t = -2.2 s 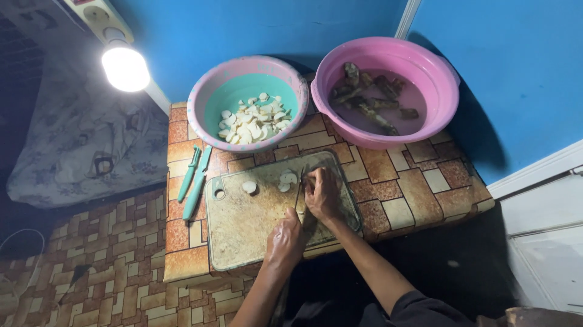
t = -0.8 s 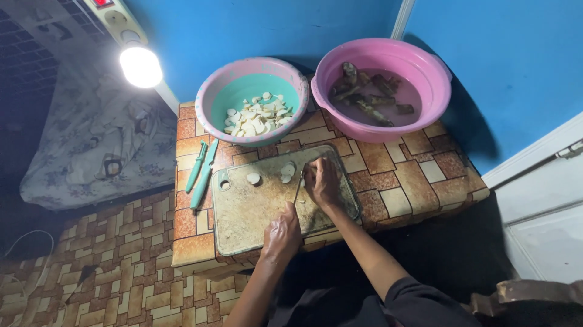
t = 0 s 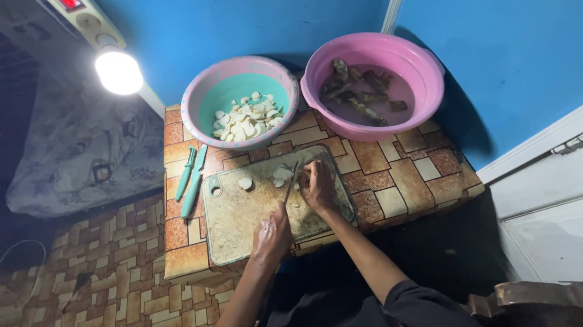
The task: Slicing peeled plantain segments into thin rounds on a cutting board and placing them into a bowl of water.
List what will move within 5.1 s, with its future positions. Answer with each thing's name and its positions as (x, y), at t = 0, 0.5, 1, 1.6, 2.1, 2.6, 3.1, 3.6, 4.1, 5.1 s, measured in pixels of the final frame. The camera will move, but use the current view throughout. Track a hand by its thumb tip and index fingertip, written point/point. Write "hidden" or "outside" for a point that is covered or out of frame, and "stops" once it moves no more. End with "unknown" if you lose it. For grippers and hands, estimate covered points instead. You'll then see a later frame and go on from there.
kitchen knife: (290, 186) (294, 184) (296, 179) (293, 205) (281, 189) (292, 189) (298, 177) (291, 193) (296, 182) (293, 193)
left hand: (289, 228)/(284, 217) (288, 223)/(283, 206) (304, 210)/(294, 202) (286, 231)/(285, 232) (286, 220)/(280, 215) (281, 229)/(285, 214) (299, 207)/(293, 200) (285, 233)/(285, 222) (292, 215)/(289, 207) (282, 235)/(282, 215)

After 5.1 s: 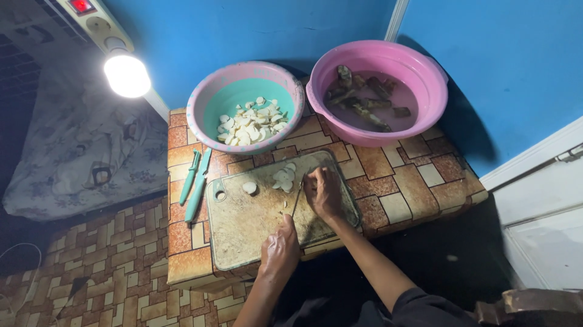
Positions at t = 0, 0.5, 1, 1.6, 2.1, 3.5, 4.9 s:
left hand: (286, 239)/(285, 219) (296, 214)/(289, 216) (287, 234)/(284, 216) (293, 227)/(288, 213) (287, 234)/(285, 217) (290, 230)/(291, 221) (297, 219)/(296, 215)

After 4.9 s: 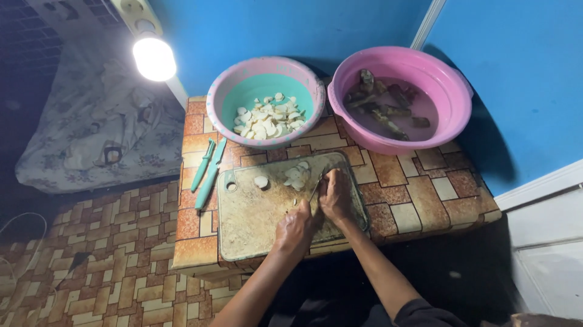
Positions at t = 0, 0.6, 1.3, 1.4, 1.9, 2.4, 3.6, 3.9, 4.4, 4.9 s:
left hand: (304, 218)/(304, 214) (298, 223)/(295, 205) (306, 220)/(304, 213) (308, 216)/(306, 210) (300, 236)/(300, 220) (303, 227)/(301, 219) (300, 236)/(302, 228) (302, 225)/(304, 220) (301, 230)/(298, 218) (300, 233)/(298, 214)

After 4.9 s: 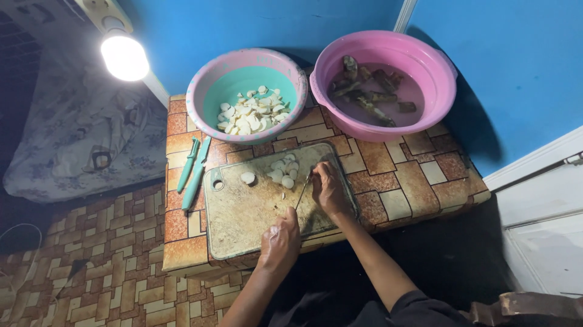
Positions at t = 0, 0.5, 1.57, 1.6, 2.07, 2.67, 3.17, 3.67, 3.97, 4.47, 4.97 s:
kitchen knife: (302, 193) (307, 178) (302, 189) (303, 189) (299, 181) (287, 194) (299, 189) (284, 190) (290, 188) (294, 190) (300, 177)
plantain segment: (314, 174) (316, 172) (315, 174) (315, 174) (317, 172) (238, 179) (336, 94) (310, 173) stops
left hand: (291, 227)/(286, 209) (296, 211)/(299, 204) (292, 224)/(292, 217) (293, 223)/(293, 215) (300, 221)/(294, 198) (286, 213)/(283, 210) (290, 224)/(290, 218) (280, 229)/(281, 221) (284, 230)/(284, 221) (286, 229)/(282, 208) (290, 210)/(288, 193)
right hand: (315, 174)/(316, 176) (316, 175)/(315, 173) (314, 174)/(316, 176) (314, 174)/(316, 176) (319, 178)/(317, 167) (235, 177)/(232, 178) (335, 95)/(342, 89) (306, 176)/(304, 170) (306, 171)/(306, 169) (306, 170)/(307, 177) (309, 171)/(307, 173)

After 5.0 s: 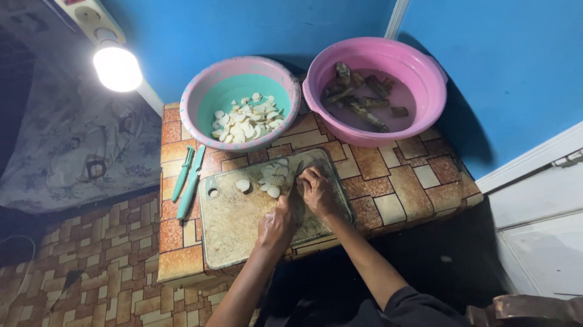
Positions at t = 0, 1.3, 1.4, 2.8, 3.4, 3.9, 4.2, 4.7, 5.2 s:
kitchen knife: (293, 183) (290, 187) (289, 189) (292, 197) (296, 183) (294, 197) (296, 193) (295, 187) (295, 196)
left hand: (285, 217)/(282, 200) (286, 224)/(283, 209) (284, 228)/(281, 216) (283, 237)/(284, 228) (288, 220)/(287, 204) (281, 237)/(285, 229) (285, 229)/(285, 217) (289, 224)/(283, 201) (284, 236)/(283, 223)

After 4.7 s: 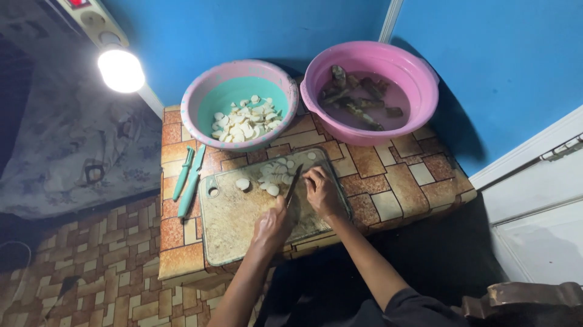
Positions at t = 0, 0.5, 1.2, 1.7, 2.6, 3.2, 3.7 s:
kitchen knife: (292, 186) (293, 195) (290, 190) (293, 197) (294, 198) (298, 184) (295, 196)
left hand: (287, 223)/(280, 200) (282, 234)/(281, 221) (287, 228)/(282, 214) (284, 234)/(283, 218) (281, 235)/(282, 220) (289, 218)/(288, 199) (288, 237)/(285, 223)

